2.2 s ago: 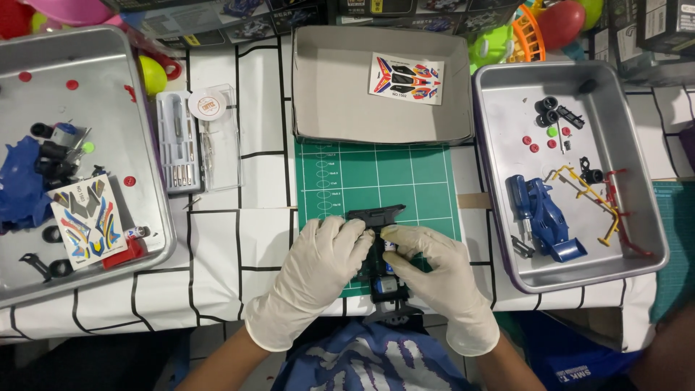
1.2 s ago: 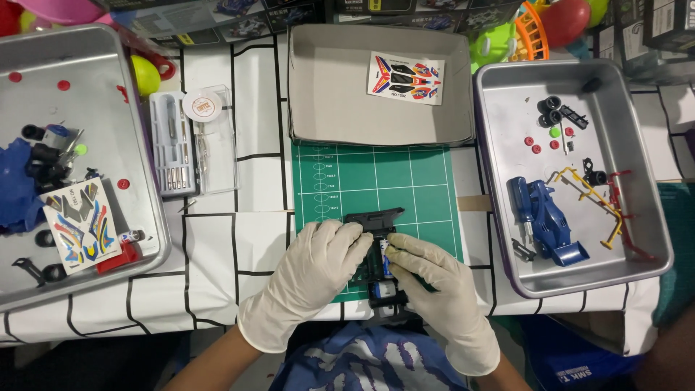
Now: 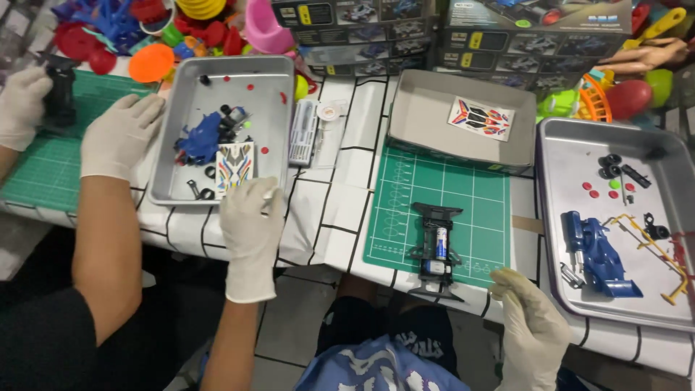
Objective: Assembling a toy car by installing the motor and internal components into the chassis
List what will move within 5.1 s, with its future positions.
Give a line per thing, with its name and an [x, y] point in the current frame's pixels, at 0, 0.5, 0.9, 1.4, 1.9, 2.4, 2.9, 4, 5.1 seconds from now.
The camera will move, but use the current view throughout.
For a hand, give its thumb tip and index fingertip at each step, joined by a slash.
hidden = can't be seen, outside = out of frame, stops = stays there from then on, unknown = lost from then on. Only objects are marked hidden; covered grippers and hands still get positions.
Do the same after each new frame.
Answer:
blue and white AA battery: hidden hidden hidden [264, 149] [435, 277] [503, 255] [487, 254] [475, 233] [443, 238]
sticker sheet with blue, yellow and black decals: [235, 168] [235, 168] [248, 158] [262, 161] [254, 168] stops
left hand: [279, 192]/[275, 181] [256, 187]/[272, 181] [258, 164]/[255, 155] [266, 154]/[258, 147] [430, 267]/[423, 258] [425, 233]/[427, 214] [422, 229]/[435, 213] [426, 228]/[433, 214] [421, 227]/[427, 215]
right hand: [507, 295]/[507, 273] [509, 298]/[504, 279] [517, 297]/[512, 280] [509, 287]/[506, 270] [452, 323]/[466, 285] [504, 267]/[513, 249] [485, 267]/[493, 247] [470, 249]/[472, 214] [442, 235]/[437, 221]

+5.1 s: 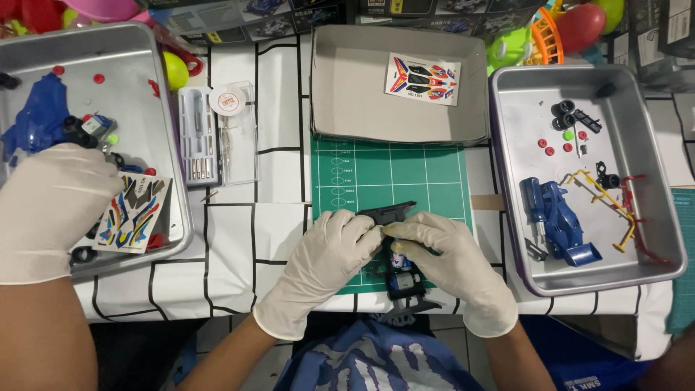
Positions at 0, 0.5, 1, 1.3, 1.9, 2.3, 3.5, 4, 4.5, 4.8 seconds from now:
black toy car chassis: [399, 264] [398, 263] [400, 261] [397, 261] [397, 263] [398, 263] [394, 264] [392, 242] stops
blue and white AA battery: [402, 248] [402, 248] [402, 248] [402, 248] [402, 248] [402, 248] [404, 250] [406, 231] [407, 233] [406, 236]
blue and white AA battery: [397, 256] [398, 253] [420, 246] [390, 247] [391, 249] [390, 249] [393, 251] [396, 231] stops
left hand: [370, 246]/[374, 232] [368, 244]/[377, 226] [370, 243]/[377, 228] [370, 244]/[376, 228] [379, 249]/[377, 232] [378, 248]/[378, 230] [396, 271]/[375, 239] [402, 245]/[384, 226] [413, 234]/[408, 221] [410, 233]/[402, 227]
right hand: [396, 249]/[387, 233] [386, 256]/[391, 237] [415, 260]/[422, 237] [389, 275]/[392, 260] [402, 274]/[394, 260] [398, 274]/[391, 261] [415, 264]/[417, 242] [412, 241]/[416, 232] [415, 243]/[418, 227] [486, 245]/[487, 222]

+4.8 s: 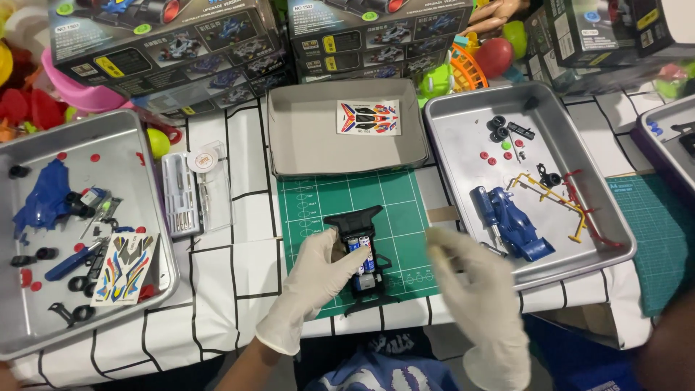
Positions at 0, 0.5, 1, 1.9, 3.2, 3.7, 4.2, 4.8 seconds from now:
blue-handled screwdriver: [484, 210] [483, 205] [518, 192] [405, 235] [399, 248] stops
left hand: [367, 249]/[363, 245] [369, 256]/[362, 255] [370, 260]/[363, 259] [369, 264]/[366, 255] [369, 263]/[362, 261] stops
right hand: [434, 250]/[432, 230] [477, 213]/[497, 204] [502, 212]/[509, 207] [400, 244]/[404, 228] [393, 252]/[398, 236] stops

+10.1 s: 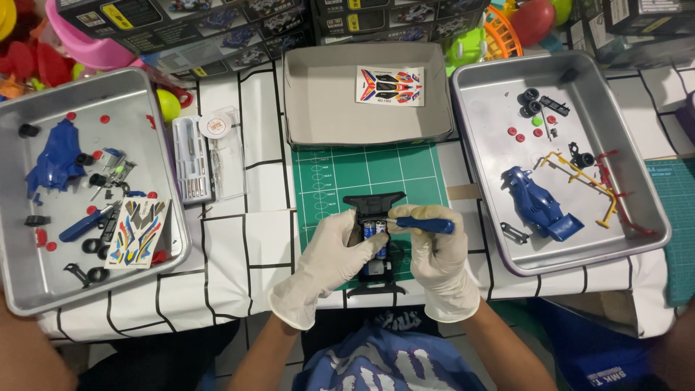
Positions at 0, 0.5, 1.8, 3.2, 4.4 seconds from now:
blue and white AA battery: [381, 240] [380, 239] [380, 240] [380, 245] [258, 220]
blue-handled screwdriver: [421, 225] [421, 225] [420, 224] hidden [495, 196]
left hand: [385, 240]/[380, 235] [385, 240]/[381, 233] [383, 241]/[377, 235] [372, 241]/[373, 242] [355, 226]/[359, 223]
right hand: [412, 228]/[421, 214] [412, 229]/[419, 214] [411, 229]/[419, 213] [490, 198]/[497, 180] [251, 217]/[240, 195]

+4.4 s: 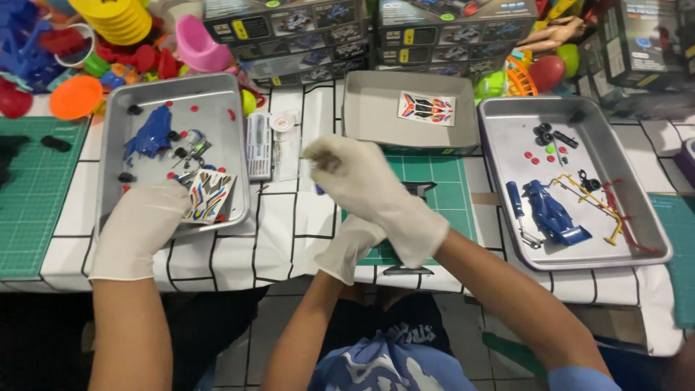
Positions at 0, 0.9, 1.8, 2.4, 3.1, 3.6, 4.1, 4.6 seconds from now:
blue and white AA battery: [320, 182] [240, 187] stops
blue and white AA battery: hidden [405, 216] [410, 216] [290, 173] [256, 192] [236, 202] stops
sticker sheet with blue, yellow and black decals: [208, 197] [208, 197] [208, 197] [208, 197] [192, 194] [214, 191] stops
left hand: [390, 212]/[393, 211] [385, 192]/[391, 210] [401, 202]/[389, 221] [389, 204]/[377, 222] [398, 198]/[383, 219] [395, 197]/[391, 215] [398, 189]/[393, 211] [395, 190]/[400, 200]
right hand: [318, 176]/[312, 158] [314, 200]/[312, 195] [402, 222]/[410, 210] [286, 161]/[289, 152] [212, 193]/[212, 189] [505, 245]/[499, 229] [572, 249]/[566, 234] [558, 231]/[567, 208]

